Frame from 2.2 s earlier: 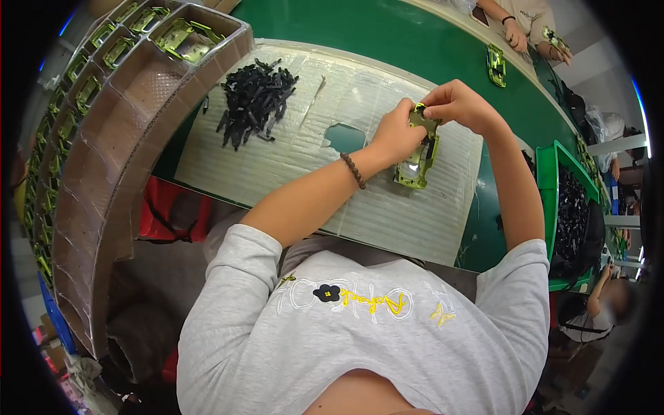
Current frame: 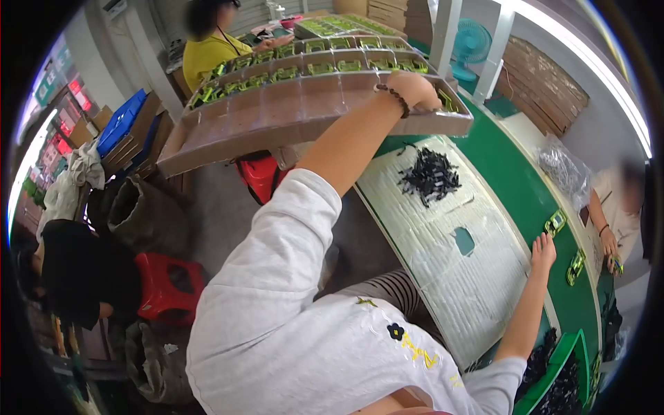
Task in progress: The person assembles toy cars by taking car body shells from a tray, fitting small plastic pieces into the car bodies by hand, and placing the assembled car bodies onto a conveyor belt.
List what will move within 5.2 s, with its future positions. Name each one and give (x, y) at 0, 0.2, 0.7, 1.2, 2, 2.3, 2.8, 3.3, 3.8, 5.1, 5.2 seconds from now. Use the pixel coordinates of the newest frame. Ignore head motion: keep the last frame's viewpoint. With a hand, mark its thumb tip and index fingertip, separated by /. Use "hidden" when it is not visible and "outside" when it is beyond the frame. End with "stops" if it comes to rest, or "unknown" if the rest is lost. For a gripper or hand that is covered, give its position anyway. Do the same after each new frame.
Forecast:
green toy car body shell: (440, 101) (444, 101) (530, 202) (497, 265) (501, 263) (505, 274) (503, 277) (498, 281) (502, 289) (493, 281) (494, 282)
black plastic insert: hidden hidden hidden (534, 327) (500, 276) (514, 266) (515, 268) (510, 275) hidden hidden hidden
left hand: (448, 103)/(438, 96) (438, 100)/(427, 97) (526, 196)/(537, 179) (513, 249)/(515, 267) (508, 237)/(518, 261) (514, 254)/(524, 260) (515, 262)/(519, 265) (513, 268)/(516, 267) (513, 276)/(513, 275) (506, 268)/(505, 268) (506, 269)/(505, 269)
right hand: (553, 245)/(551, 243) (556, 258)/(556, 250) (530, 345)/(537, 341) (542, 332)/(548, 326) (507, 286)/(510, 275) (505, 282)/(512, 271) (508, 282)/(515, 273) (519, 277)/(537, 268) (524, 273)/(531, 266) (537, 264)/(541, 260) (531, 268)/(534, 262)

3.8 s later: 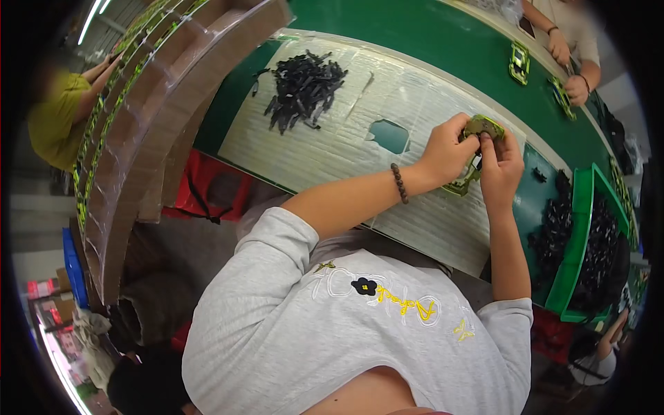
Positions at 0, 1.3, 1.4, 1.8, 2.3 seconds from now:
green toy car body shell: (472, 156) (457, 146) stops
tiny black plastic piece: hidden (495, 106) (486, 114) (468, 111) (468, 115)
left hand: (475, 137)/(475, 134) (462, 128)/(461, 127) stops
right hand: (488, 130)/(492, 116) (500, 110)/(501, 101) (495, 117)/(494, 107) (475, 120)/(473, 115) (475, 116)/(473, 98)

